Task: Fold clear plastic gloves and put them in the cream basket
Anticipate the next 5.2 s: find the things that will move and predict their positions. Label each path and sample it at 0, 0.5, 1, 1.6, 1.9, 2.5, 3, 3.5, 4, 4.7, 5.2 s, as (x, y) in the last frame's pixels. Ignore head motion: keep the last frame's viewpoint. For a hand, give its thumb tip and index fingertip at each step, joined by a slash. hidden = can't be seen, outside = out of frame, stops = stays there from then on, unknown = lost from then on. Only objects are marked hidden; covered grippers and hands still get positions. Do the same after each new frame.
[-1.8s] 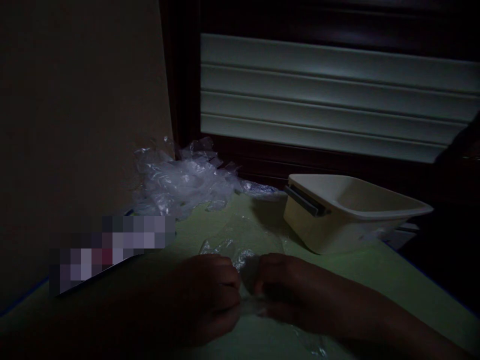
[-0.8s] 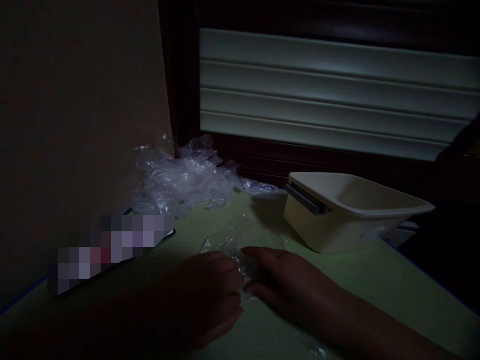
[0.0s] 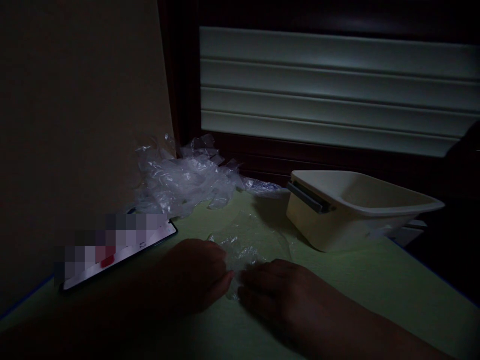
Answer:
clear plastic glove: (241, 257) (256, 273) (259, 272) (263, 272) (261, 270) (255, 267) (253, 268) (254, 263) (249, 252) (255, 254) (252, 273)
left hand: (227, 268)/(218, 276) (231, 268)/(231, 272) (239, 315)/(243, 313) (237, 317)/(251, 312) (238, 316)/(248, 309) (240, 299)/(242, 297) (240, 285)/(243, 284) (240, 290)/(232, 288) (241, 289)/(243, 289) (244, 302)/(255, 291) (229, 258)/(231, 262)
right hand: (250, 306)/(247, 308) (278, 260)/(272, 271) (310, 307)/(297, 303) (305, 309)/(306, 320) (300, 296)/(298, 303) (267, 262)/(270, 269) (264, 264)/(259, 266) (282, 265)/(278, 261) (267, 290)/(258, 289) (291, 263)/(285, 266) (275, 258)/(261, 251)

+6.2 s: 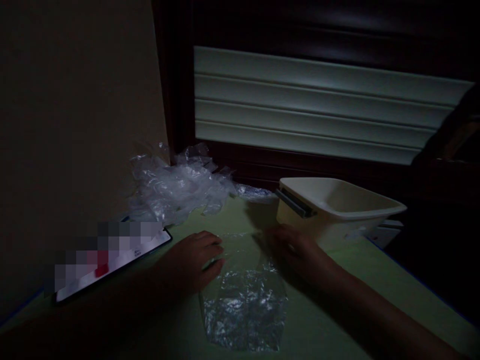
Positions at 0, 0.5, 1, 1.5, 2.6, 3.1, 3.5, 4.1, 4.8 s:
clear plastic glove: (245, 294) (244, 294) (248, 292) (241, 284) (240, 293) (237, 294) (237, 293) (235, 296) (232, 297)
left hand: (221, 260)/(225, 257) (218, 251)/(221, 235) (222, 246)/(220, 242) (220, 239)/(217, 241) (215, 245)/(217, 249) (208, 248)/(218, 256) (214, 253)/(217, 253) (211, 258)/(218, 252) (211, 258)/(216, 254)
right hand: (273, 243)/(262, 243) (266, 239)/(266, 243) (274, 234)/(276, 238) (269, 241)/(266, 232) (270, 249)/(271, 253) (276, 255)/(265, 261) (282, 261)/(261, 267) (275, 257)/(255, 250) (279, 317)/(265, 264)

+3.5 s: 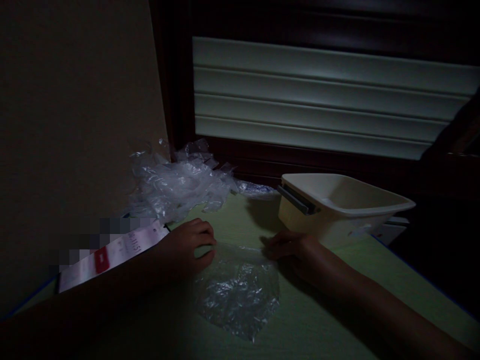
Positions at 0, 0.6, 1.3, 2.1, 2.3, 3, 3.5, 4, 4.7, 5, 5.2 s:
clear plastic glove: (238, 290) (235, 294) (232, 294) (239, 284) (238, 281) (239, 274) (239, 279) (231, 280) (235, 277) (238, 269) (236, 276)
left hand: (214, 251)/(217, 250) (211, 255)/(218, 249) (211, 255)/(216, 251) (216, 258)/(218, 250) (214, 252)/(212, 253) (213, 257)/(213, 254) (214, 256)/(214, 259) (213, 256)/(217, 262) (217, 288)/(228, 281) (227, 290)/(233, 270) (227, 292)/(231, 275)
right hand: (283, 259)/(262, 264) (276, 254)/(256, 248) (280, 315)/(266, 261) (271, 243)/(273, 249) (268, 241)/(270, 243) (267, 260)/(275, 257) (272, 263)/(268, 268) (251, 302)/(237, 259) (254, 303)/(241, 260) (244, 283)/(244, 236) (235, 304)/(235, 254)

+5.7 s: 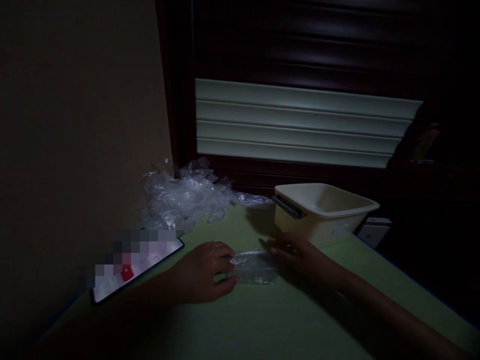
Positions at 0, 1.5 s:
left hand: (235, 278)/(237, 276) (230, 269)/(234, 256)
right hand: (271, 255)/(266, 245) (268, 270)/(263, 257)

